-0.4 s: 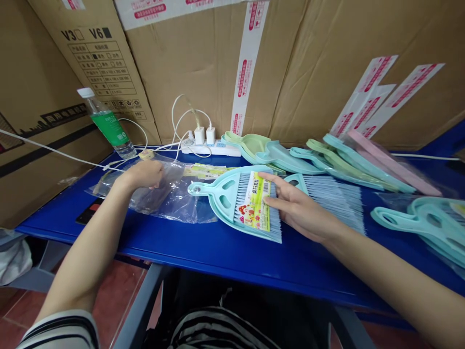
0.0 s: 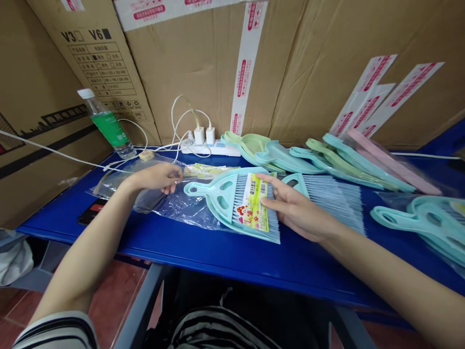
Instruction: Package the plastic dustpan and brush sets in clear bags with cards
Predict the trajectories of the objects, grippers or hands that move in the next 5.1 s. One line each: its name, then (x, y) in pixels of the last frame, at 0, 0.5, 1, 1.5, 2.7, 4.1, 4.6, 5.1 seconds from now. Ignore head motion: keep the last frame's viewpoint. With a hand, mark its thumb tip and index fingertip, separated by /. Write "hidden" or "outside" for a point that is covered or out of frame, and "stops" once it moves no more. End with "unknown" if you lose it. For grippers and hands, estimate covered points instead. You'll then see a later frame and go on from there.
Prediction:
blue dustpan and brush set with card: (238, 202) (233, 203) (228, 205) (220, 202) (217, 203) (205, 200) (205, 208) (204, 214)
clear plastic bag: (187, 202) (198, 208) (200, 208) (204, 207) (205, 207) (206, 208) (205, 217) (206, 226)
left hand: (185, 183)/(179, 185) (192, 191)/(193, 191) (190, 191)/(185, 193) (178, 184)/(176, 188) (178, 180)/(177, 185) (167, 174)/(176, 180) (176, 170)/(185, 171) (187, 176)/(188, 176)
right hand: (256, 197)/(249, 173) (250, 200)/(246, 174) (249, 201)/(243, 178) (248, 206)/(240, 186) (235, 225)/(225, 207) (258, 209)/(241, 213) (248, 211)/(242, 219) (245, 224)/(243, 226)

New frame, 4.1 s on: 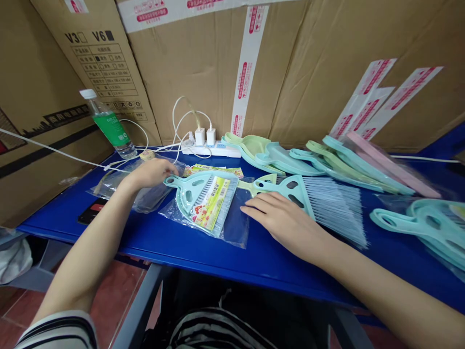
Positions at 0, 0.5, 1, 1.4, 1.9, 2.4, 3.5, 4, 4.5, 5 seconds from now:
blue dustpan and brush set with card: (205, 201) (205, 208) (204, 214) (209, 210) (215, 207) (218, 206) (226, 201) (226, 202) (229, 202) (230, 201)
clear plastic bag: (206, 208) (205, 218) (206, 227) (207, 219) (213, 215) (216, 213) (225, 207) stops
left hand: (168, 175)/(176, 180) (176, 170)/(186, 172) (188, 177)/(188, 176) (194, 180)/(199, 168) (201, 191)/(213, 171) (202, 190)/(214, 169) (199, 243)/(216, 241) (202, 222)/(200, 234) (214, 221)/(202, 226) (205, 210)/(196, 215)
right hand: (258, 210)/(241, 214) (248, 212)/(242, 220) (245, 225)/(243, 226) (248, 221)/(248, 231) (249, 225)/(247, 235) (251, 234)/(252, 243) (255, 229)/(260, 242) (255, 224)/(260, 237) (256, 222)/(261, 233) (261, 221)/(248, 219)

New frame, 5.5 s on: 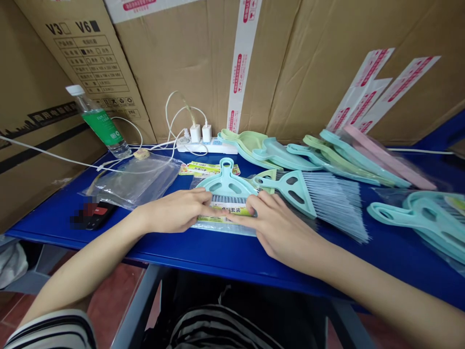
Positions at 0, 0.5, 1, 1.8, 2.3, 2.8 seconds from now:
left hand: (195, 211)/(222, 220) (191, 207)/(206, 222) (178, 201)/(193, 219) (201, 213)/(183, 218) (196, 214)/(177, 220) (201, 230)/(193, 232)
right hand: (259, 224)/(224, 218) (259, 221)/(241, 224) (262, 218)/(257, 227) (258, 214)/(269, 223) (240, 218)/(258, 221) (255, 191)/(262, 183)

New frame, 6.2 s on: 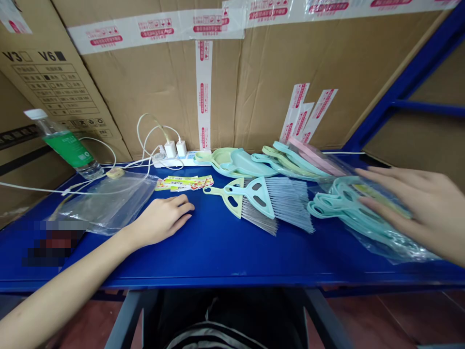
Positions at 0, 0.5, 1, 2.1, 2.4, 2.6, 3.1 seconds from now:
blue dustpan and brush set with card: (371, 206) (359, 208) stops
clear plastic bag: (375, 208) (365, 210) stops
blue hand brush: (269, 197) (262, 192) (265, 189) (260, 195) (281, 183) (283, 179) (280, 186)
green hand brush: (241, 202) (241, 202) (241, 202) (253, 182) (256, 177) (255, 180) (253, 184)
right hand: (339, 193)/(327, 180) (249, 199)/(251, 197) (254, 192)/(260, 200) (243, 203)/(247, 206) (269, 182)/(262, 188) (279, 180)/(268, 187) (276, 200)/(267, 207)

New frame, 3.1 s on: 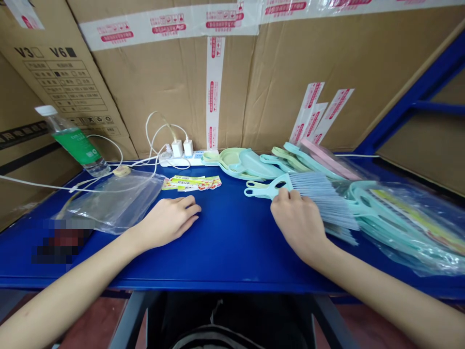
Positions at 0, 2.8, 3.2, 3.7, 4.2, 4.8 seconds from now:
clear plastic bag: (116, 201) (115, 204) (120, 203) (129, 211) (122, 208) (116, 204)
blue hand brush: (294, 189) (287, 196) (287, 196) (286, 193) (270, 210) (280, 222)
green hand brush: (265, 186) (282, 213) stops
left hand: (195, 214)/(196, 215) (145, 196)/(143, 195) (145, 191)/(143, 187) (153, 197)/(153, 201) (165, 187)/(164, 184) (248, 171)/(238, 162)
right hand: (289, 203)/(278, 210) (255, 190)/(251, 182) (264, 187)/(264, 189) (259, 188)/(260, 189) (241, 204)/(243, 206) (246, 215)/(240, 207)

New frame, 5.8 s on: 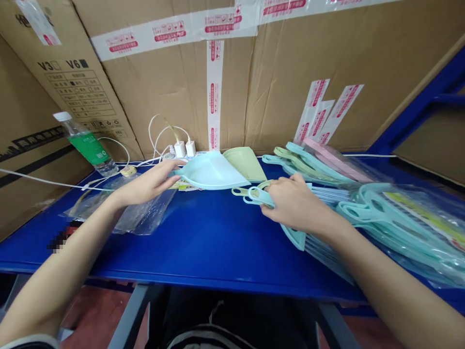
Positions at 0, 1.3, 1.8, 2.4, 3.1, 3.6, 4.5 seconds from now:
blue hand brush: (298, 213) (220, 232) (217, 230) (221, 234) (212, 233) (207, 235) (207, 236)
green hand brush: (260, 189) (260, 189) (253, 201) (255, 202) (253, 200) (262, 197) (280, 213)
blue dustpan: (213, 172) (204, 243) (209, 241) (213, 244) (210, 243) stops
left hand: (180, 177)/(189, 167) (183, 227)/(199, 217) (183, 223)/(193, 221) (185, 232)/(185, 231) (169, 230)/(171, 228) (162, 233)/(172, 230) (180, 223)/(172, 224)
right hand: (265, 203)/(270, 207) (179, 224)/(183, 218) (249, 190)/(249, 193) (246, 192)/(248, 194) (240, 187)/(253, 196) (252, 183)/(268, 189) (256, 195)/(260, 199)

